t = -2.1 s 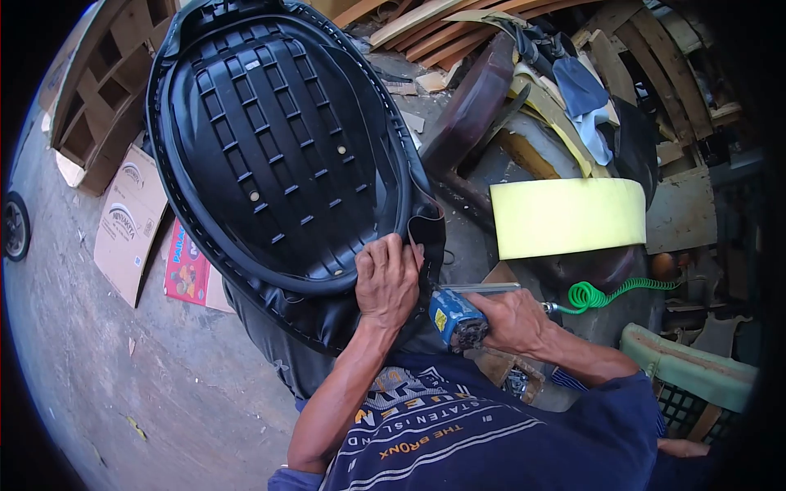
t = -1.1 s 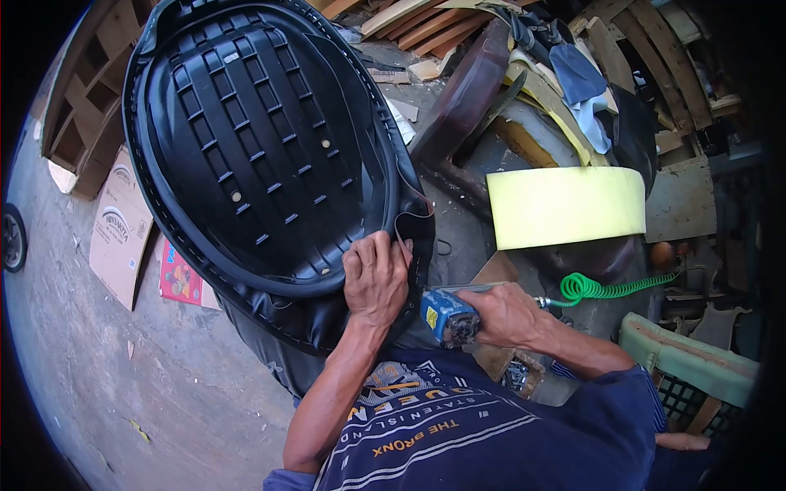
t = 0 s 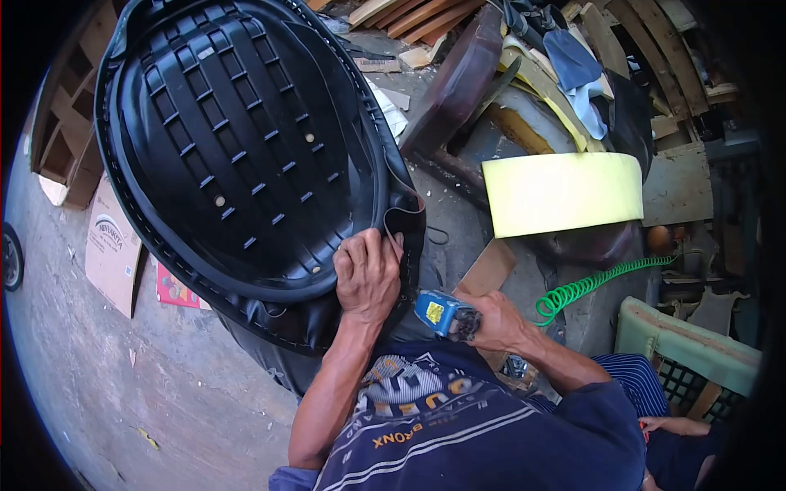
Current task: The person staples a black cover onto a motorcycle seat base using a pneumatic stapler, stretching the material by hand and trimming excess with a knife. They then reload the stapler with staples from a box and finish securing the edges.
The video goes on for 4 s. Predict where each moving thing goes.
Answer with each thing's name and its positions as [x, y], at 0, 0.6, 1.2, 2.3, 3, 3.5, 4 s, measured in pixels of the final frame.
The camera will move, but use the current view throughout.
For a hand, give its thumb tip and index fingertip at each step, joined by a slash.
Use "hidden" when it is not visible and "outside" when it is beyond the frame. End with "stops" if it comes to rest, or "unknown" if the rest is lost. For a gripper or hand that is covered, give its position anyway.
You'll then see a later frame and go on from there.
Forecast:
black motorcycle seat with cover: [252, 172] [281, 182] [274, 169] [282, 174] [297, 175] [310, 164] [296, 164]
blue pneumatic stapler: [445, 314] [468, 318] [451, 331] [482, 289] [496, 299] stops
black metal scissors: [436, 236] [436, 236] [436, 236] [436, 236] [423, 232] [413, 230] [449, 285]
left hand: [392, 233]/[370, 240] [431, 307]/[415, 297] [414, 298]/[413, 292] [372, 309]/[392, 280] [432, 291]/[427, 247] [437, 289]/[429, 241] [435, 286]/[422, 240]
right hand: [458, 325]/[452, 300] [469, 337]/[474, 318] [461, 344]/[465, 327] [487, 308]/[487, 297] [406, 225]/[412, 211] [415, 233]/[417, 224] [449, 290]/[448, 281]

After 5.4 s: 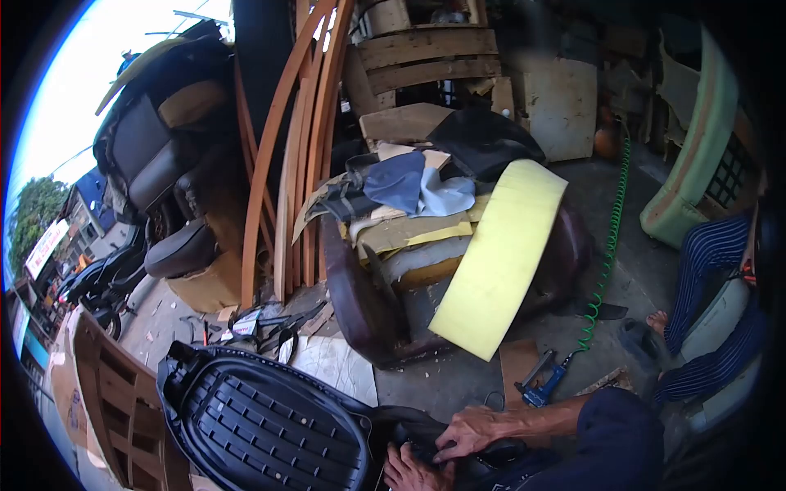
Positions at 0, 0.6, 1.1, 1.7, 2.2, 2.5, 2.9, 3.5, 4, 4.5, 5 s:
black motorcycle seat with cover: [280, 432] [298, 441] [306, 444] [304, 448] [300, 448] [298, 448] [298, 446] [307, 434] [291, 437] [294, 441] [297, 447]
blue pneumatic stapler: [543, 381] [543, 381] [536, 381] [487, 405] [461, 455] [450, 459] [486, 398] [516, 380] [516, 380] [526, 392] [411, 421]
black metal scissors: [489, 403] [480, 381] [475, 369] stops
left hand: [452, 454]/[404, 444] [449, 455]/[399, 441] [446, 462]/[427, 465] [431, 463]/[423, 462] [431, 465]/[422, 465] [426, 464]/[420, 463] [408, 477]/[404, 478] [408, 469]/[404, 465] [417, 440]/[398, 454] [413, 456]/[415, 464] [411, 455]/[411, 460]
right hand: [437, 457]/[449, 449] [444, 382]/[449, 361] [532, 398]/[525, 388] [504, 416]/[498, 407] [482, 456]/[466, 446] [477, 456]/[465, 443] [501, 404]/[503, 398] [391, 433]/[373, 396] [431, 471]/[412, 431] [541, 390]/[524, 379] [432, 424]/[426, 414]

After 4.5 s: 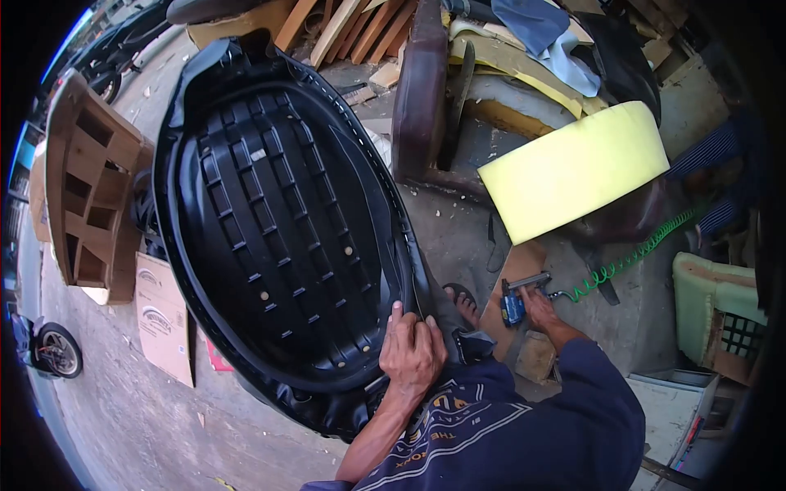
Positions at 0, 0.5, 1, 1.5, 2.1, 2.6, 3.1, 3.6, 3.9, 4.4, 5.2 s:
black motorcycle seat with cover: [285, 239] [280, 247] [280, 246] [279, 245] [277, 245] [276, 246] [286, 250] [281, 250] [283, 259] [280, 251] [285, 260]
blue pneumatic stapler: [519, 298] [459, 277] [433, 288] [444, 306] [464, 317] [453, 318] [470, 336] [452, 344] [467, 359] [459, 354] [457, 370]
right hand: [529, 306]/[523, 284] [473, 291]/[466, 273] [460, 296]/[466, 279] [463, 317]/[459, 288] [484, 323]/[478, 303] [468, 327]/[465, 303] [484, 343]/[477, 319] [474, 346]/[469, 317] [476, 365]/[469, 333] [472, 358]/[471, 330] [469, 379]/[474, 348]

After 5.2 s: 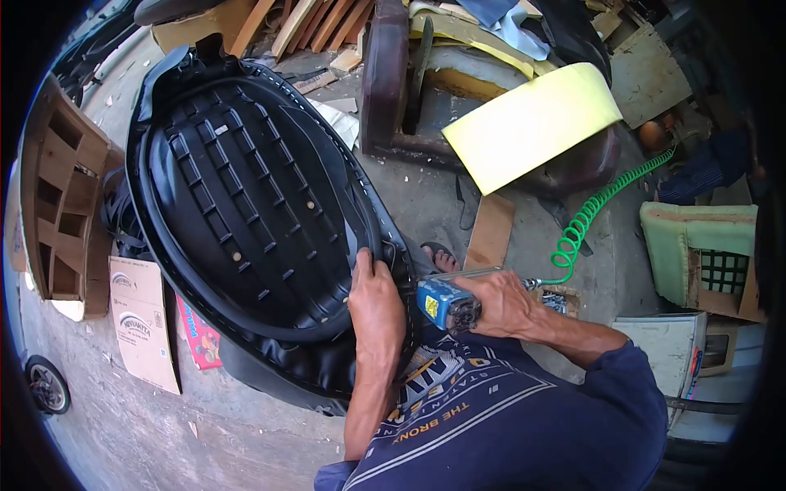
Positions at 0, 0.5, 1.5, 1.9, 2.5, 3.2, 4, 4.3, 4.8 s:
black motorcycle seat with cover: [258, 218] [259, 218] [259, 221] [257, 222] [256, 223] [281, 206] [278, 210] stops
blue pneumatic stapler: [446, 304] [442, 310] [469, 288] [445, 311] [451, 283] [516, 252] stops
black metal scissors: [464, 203] [464, 203] [464, 203] [464, 203] [464, 203] [457, 195] [460, 243] [439, 270] [479, 286]
left hand: [382, 279]/[379, 264] [386, 284]/[381, 262] [372, 289]/[374, 273] [369, 291]/[373, 271] [370, 295]/[375, 273] [413, 265]/[381, 246] [406, 262]/[382, 244] [398, 258]/[385, 262] [394, 259]/[383, 265]
right hand: [460, 318]/[458, 286] [453, 328]/[446, 287] [472, 306]/[479, 275] [453, 321]/[446, 285] [470, 294]/[461, 274] [452, 196]/[464, 186] [454, 239]/[452, 238] [443, 270]/[444, 262] [433, 271]/[433, 269]

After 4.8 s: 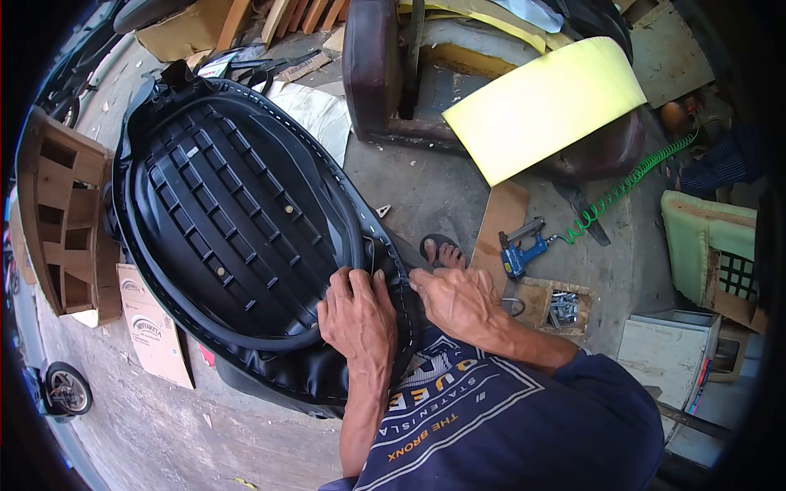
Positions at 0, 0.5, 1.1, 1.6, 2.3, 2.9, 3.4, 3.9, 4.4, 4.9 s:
black metal scissors: [473, 298] [446, 284] [442, 265] [423, 312] [412, 367] [395, 390] [366, 413] [486, 421] [510, 299] [471, 240]
left hand: [376, 272]/[364, 279] [376, 272]/[363, 277] [378, 273]/[364, 278] [378, 277]/[363, 281] [376, 282]/[363, 286] [376, 283]/[363, 285] [384, 289]/[362, 292] [386, 282]/[363, 285] stops
right hand: [421, 283]/[422, 279] [412, 277]/[426, 274] [420, 252]/[421, 247] [404, 268]/[411, 266] [406, 275]/[415, 271] [397, 271]/[407, 269] [407, 274]/[416, 279] [411, 268]/[416, 265] [404, 269]/[411, 264] [402, 271]/[412, 268]

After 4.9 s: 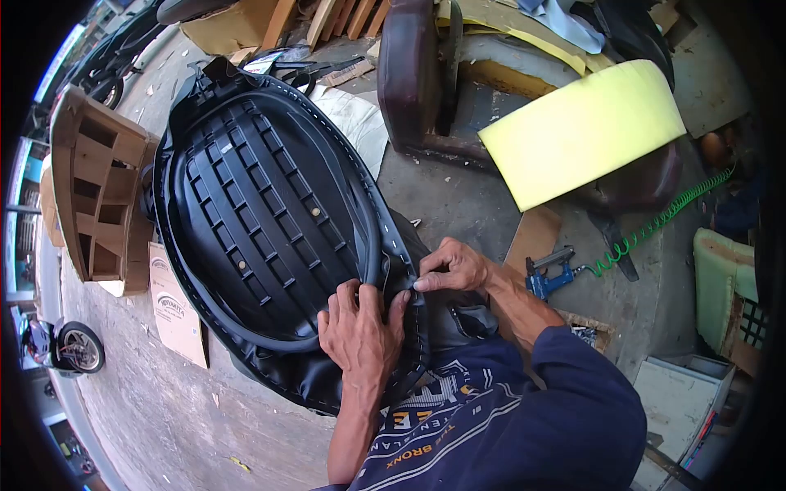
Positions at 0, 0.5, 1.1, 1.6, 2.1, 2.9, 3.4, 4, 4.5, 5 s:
black motorcycle seat with cover: [278, 231] [289, 228] [286, 228] [276, 226] [272, 226] [271, 226] [271, 227] [271, 225] [277, 240] [286, 259]
blue pneumatic stapler: [551, 274] [551, 274] [551, 274] [551, 274] [551, 274] [551, 274] [551, 274] [529, 276] [524, 239] [524, 239]
black metal scissors: [432, 277] [493, 219] [465, 250] [436, 235] stops
orange-handled pliers: [415, 223] [415, 223] [415, 223] [417, 223] [452, 253] [441, 316] [483, 246] [469, 230] stops
left hand: [401, 293]/[373, 301] [408, 289]/[376, 295] [410, 287]/[374, 292] [402, 287]/[377, 291] [397, 288]/[374, 293] [397, 283]/[378, 286] [391, 289]/[375, 289] [406, 309]/[404, 292] [424, 353]/[395, 302] [388, 449]/[329, 356]
right hand: [416, 287]/[428, 284] [468, 217]/[467, 222] [431, 224]/[440, 222] [413, 224]/[414, 230] [464, 284]/[471, 254] [441, 328]/[436, 338] [492, 257]/[495, 247] [536, 288]/[530, 256] [437, 272]/[433, 216] [364, 356]/[305, 297]

